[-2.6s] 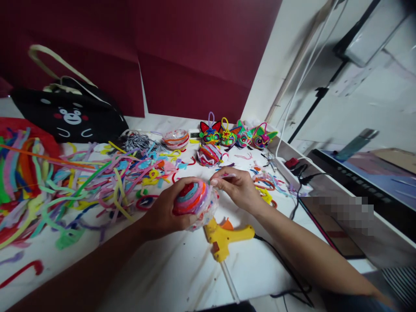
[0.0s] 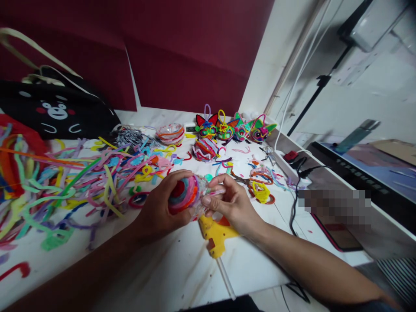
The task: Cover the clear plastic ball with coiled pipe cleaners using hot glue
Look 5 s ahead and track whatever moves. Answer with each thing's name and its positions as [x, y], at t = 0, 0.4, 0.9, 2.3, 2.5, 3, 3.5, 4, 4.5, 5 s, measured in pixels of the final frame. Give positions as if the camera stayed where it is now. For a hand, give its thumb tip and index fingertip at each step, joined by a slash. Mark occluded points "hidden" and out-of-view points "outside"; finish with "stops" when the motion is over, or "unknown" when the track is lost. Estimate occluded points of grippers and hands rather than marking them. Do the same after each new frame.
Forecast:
clear plastic ball with coiled pipe cleaners: [188, 197] [190, 198] [185, 195] [181, 191] [181, 192] [184, 193] [184, 195] stops
yellow hot glue gun: [215, 235] [215, 235] [215, 235] [240, 212] [239, 213] [237, 223] [239, 224] [242, 220] [241, 226] [240, 229]
left hand: [189, 205]/[192, 176] [193, 207]/[193, 178] [187, 201]/[188, 176] [185, 199]/[184, 171] [186, 202]/[185, 172] [189, 203]/[187, 175] [190, 204]/[188, 175] stops
right hand: [201, 202]/[211, 189] [201, 200]/[209, 192] [203, 200]/[208, 192] [240, 224]/[231, 222] [237, 226]/[230, 225] [239, 233]/[226, 226] [240, 235]/[228, 226] [242, 232]/[232, 223] [242, 237]/[230, 228] [238, 236]/[229, 231]

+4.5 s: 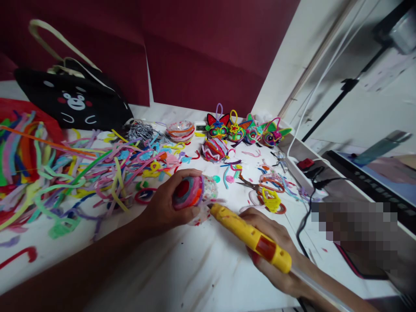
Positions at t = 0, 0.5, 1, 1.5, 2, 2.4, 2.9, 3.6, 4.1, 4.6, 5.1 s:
right hand: [251, 248]/[239, 237] [247, 246]/[238, 240] [247, 251]/[237, 240] [252, 257]/[237, 241] [251, 251]/[241, 242] [250, 242]/[241, 234] [252, 245]/[245, 235] [250, 246]/[241, 237] [250, 257]/[239, 242] [251, 252]/[241, 238] [251, 246]/[244, 233]

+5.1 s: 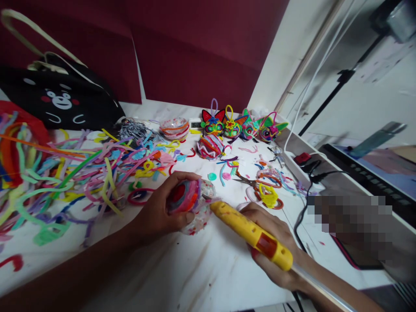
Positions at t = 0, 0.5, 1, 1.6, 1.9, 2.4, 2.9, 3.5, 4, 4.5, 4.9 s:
clear plastic ball with coiled pipe cleaners: [190, 203] [190, 205] [190, 207] [190, 207] [190, 207] [190, 205] [189, 205] [188, 201] [186, 195] [189, 202] [190, 206]
yellow hot glue gun: [252, 234] [252, 239] [251, 241] [253, 238] [253, 238] [251, 246] [253, 244] [257, 222] [218, 234] [215, 244] [215, 244]
left hand: [193, 214]/[197, 181] [191, 216]/[197, 183] [192, 218]/[198, 184] [191, 217]/[198, 184] [192, 219]/[197, 185] [191, 216]/[195, 182] [191, 217]/[197, 184] [189, 209]/[193, 179] [186, 203]/[189, 175] [190, 212]/[197, 183] [190, 220]/[202, 188]
right hand: [247, 245]/[239, 232] [247, 250]/[237, 234] [249, 251]/[239, 239] [248, 248]/[239, 233] [248, 247]/[240, 235] [245, 256]/[233, 238] [248, 252]/[238, 238] [250, 228]/[244, 219] [231, 244]/[220, 223] [214, 209]/[209, 208] [210, 202]/[210, 204]

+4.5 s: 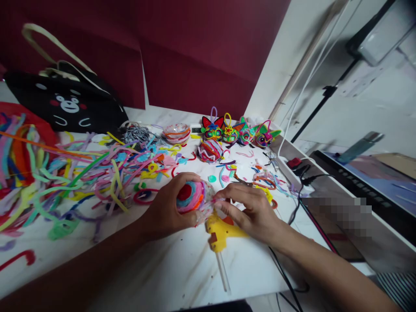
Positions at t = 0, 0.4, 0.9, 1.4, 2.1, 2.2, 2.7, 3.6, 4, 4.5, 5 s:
clear plastic ball with coiled pipe cleaners: [194, 199] [195, 203] [197, 210] [199, 216] [202, 202] [205, 197] [203, 196] [200, 197] [199, 197] [189, 186] [188, 185]
left hand: [194, 209]/[200, 183] [195, 216]/[206, 186] [197, 224]/[211, 192] [193, 230]/[217, 198] [194, 223]/[213, 188] [197, 218]/[209, 181] [208, 214]/[207, 181] [200, 212]/[204, 181] [201, 212]/[203, 182] [191, 193]/[186, 171] [193, 190]/[185, 168]
right hand: [217, 204]/[213, 203] [213, 199]/[214, 201] [207, 210]/[217, 203] [215, 223]/[216, 181] [218, 215]/[214, 192] [219, 210]/[218, 190] [210, 214]/[215, 196] [208, 213]/[215, 199] [206, 215]/[214, 200] [239, 244]/[219, 218] [235, 235]/[223, 225]

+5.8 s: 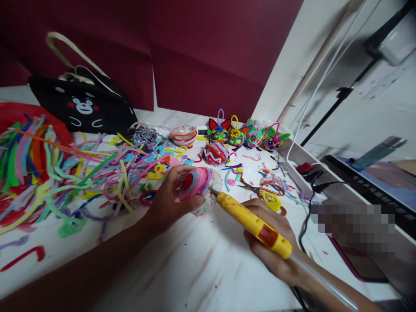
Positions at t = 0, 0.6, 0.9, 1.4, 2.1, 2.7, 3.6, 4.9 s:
clear plastic ball with coiled pipe cleaners: [198, 188] [203, 193] [203, 193] [204, 194] [204, 195] stops
yellow hot glue gun: [254, 225] [258, 232] [261, 232] [259, 237] [262, 234] [262, 246] [261, 239] [256, 246]
left hand: [205, 197]/[194, 172] [206, 201]/[198, 176] [206, 203]/[198, 177] [210, 202]/[199, 178] [210, 203]/[199, 179] [212, 203]/[200, 180] stops
right hand: [249, 236]/[239, 224] [250, 243]/[244, 231] [252, 242]/[246, 229] [252, 247]/[247, 236] [250, 244]/[248, 236] [255, 251]/[247, 245] [249, 244]/[247, 239] [246, 248]/[245, 243]

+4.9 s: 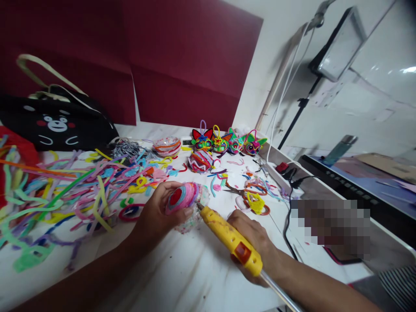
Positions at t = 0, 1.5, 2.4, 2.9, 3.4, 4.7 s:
yellow hot glue gun: [232, 239] [237, 227] stops
right hand: [229, 247]/[228, 243] [235, 238]/[232, 232] [232, 237]/[235, 236] stops

